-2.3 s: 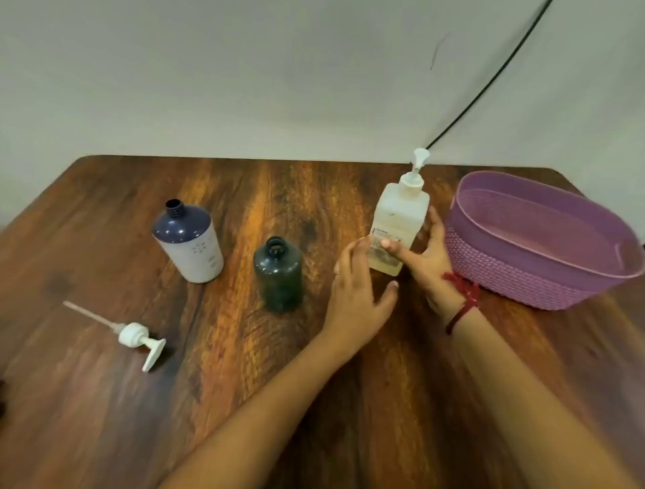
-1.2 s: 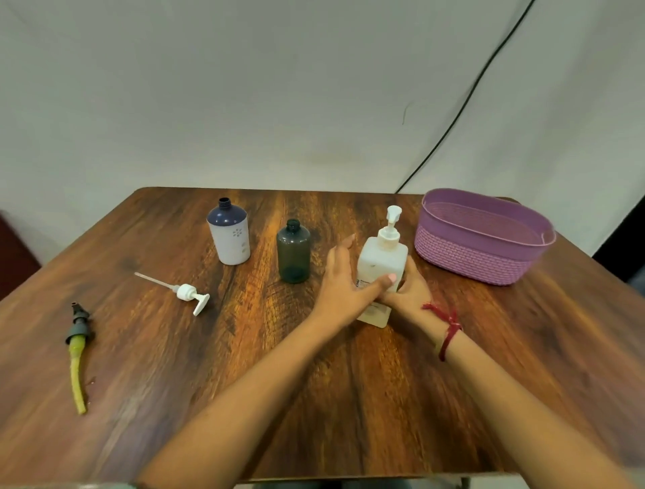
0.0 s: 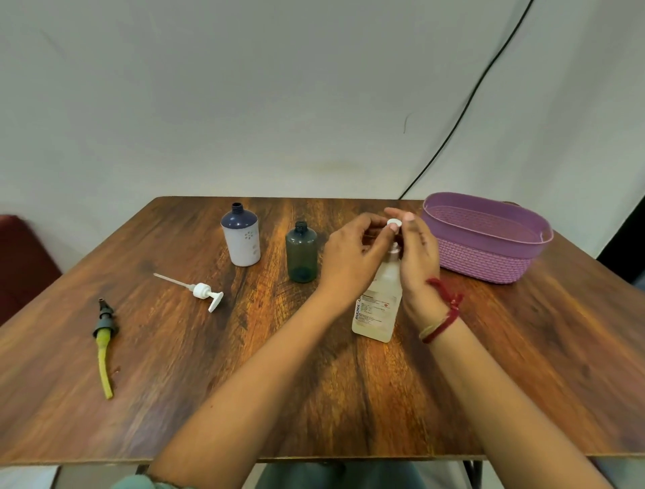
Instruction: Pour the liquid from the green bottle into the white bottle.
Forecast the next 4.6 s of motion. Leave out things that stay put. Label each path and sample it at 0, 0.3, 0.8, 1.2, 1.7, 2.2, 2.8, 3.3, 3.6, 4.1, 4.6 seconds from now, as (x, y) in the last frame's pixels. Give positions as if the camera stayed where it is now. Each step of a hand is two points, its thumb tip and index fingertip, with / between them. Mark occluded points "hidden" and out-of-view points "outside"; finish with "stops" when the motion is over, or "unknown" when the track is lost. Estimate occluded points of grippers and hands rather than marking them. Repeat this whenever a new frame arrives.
white pump bottle: (379, 293) (377, 293) (374, 292) (373, 289) (379, 290) (380, 291) (380, 291) (374, 293) (340, 310) (336, 314) (336, 315)
dark green translucent bottle: (301, 253) (301, 253) (301, 253) (302, 247) (321, 279) (339, 259) (345, 244) (342, 245) (297, 258) (292, 267) (295, 269)
left hand: (390, 221)/(388, 220) (378, 215)/(384, 220) (324, 234)/(283, 214) (324, 249)/(288, 233) (347, 286)/(331, 241) (367, 272)/(342, 231) (372, 262)/(339, 213) (371, 264)/(339, 218) (326, 279)/(300, 224) (322, 287)/(293, 235) (328, 286)/(293, 237)
right hand: (403, 213)/(383, 211) (397, 214)/(384, 217) (395, 221)/(389, 210) (392, 225)/(391, 213) (409, 212)/(389, 219) (387, 207)/(369, 229) (384, 207)/(369, 227) (388, 203)/(364, 237) (346, 217)/(324, 252) (343, 237)/(326, 232) (340, 237)/(327, 240)

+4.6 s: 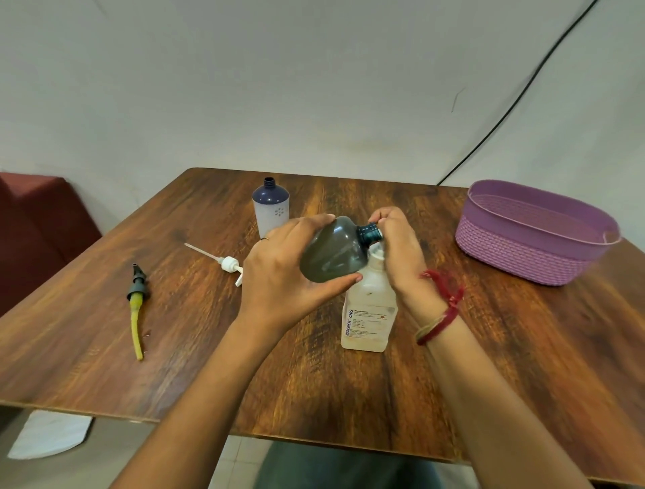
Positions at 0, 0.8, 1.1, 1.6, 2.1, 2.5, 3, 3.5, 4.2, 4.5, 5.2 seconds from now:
dark green translucent bottle: (331, 251) (324, 276) (320, 276) (325, 280) (332, 274) (336, 274) (324, 272) (325, 269) (321, 270) (322, 271) (319, 264)
left hand: (365, 272)/(330, 216) (347, 258)/(350, 263) (340, 253)/(345, 258) (347, 263)/(349, 254) (354, 259)/(355, 254) (356, 262)/(358, 259) (340, 260)/(349, 256) (339, 257)/(349, 252) (343, 256)/(347, 254) (350, 257)/(348, 255) (343, 246)/(342, 252)
right hand: (380, 220)/(365, 222) (376, 205)/(358, 228) (371, 197)/(360, 230) (377, 211)/(370, 227) (383, 212)/(373, 214) (383, 221)/(381, 201) (373, 222)/(369, 197) (370, 215)/(363, 187) (362, 212)/(354, 199) (372, 203)/(347, 214) (362, 199)/(348, 215)

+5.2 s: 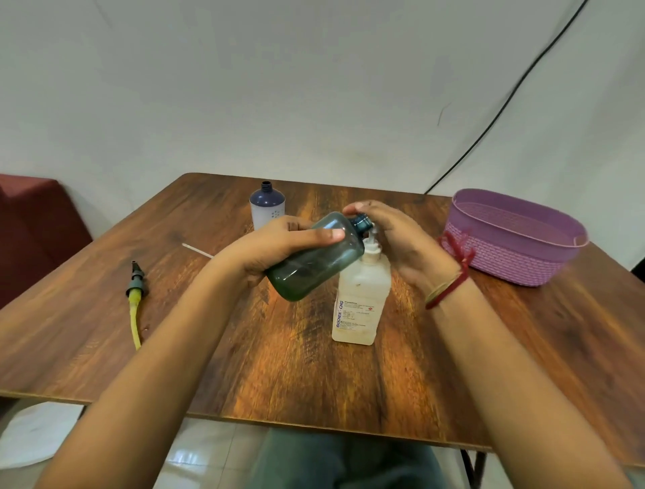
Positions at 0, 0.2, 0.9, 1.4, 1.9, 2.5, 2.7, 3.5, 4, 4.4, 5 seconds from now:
left hand: (339, 239)/(337, 248) (339, 237)/(336, 240) (338, 245)/(333, 249) (337, 249)/(333, 255) (336, 245)/(333, 252) (341, 254)/(332, 257) (337, 247)/(332, 253) stops
right hand: (355, 200)/(343, 214) (355, 163)/(342, 193) (340, 207)/(335, 213) (346, 220)/(333, 219) (347, 213)/(336, 218) (352, 217)/(337, 216) (346, 210)/(336, 214) (350, 217)/(338, 223) (345, 213)/(336, 220) (347, 212)/(331, 219) (349, 215)/(336, 223)

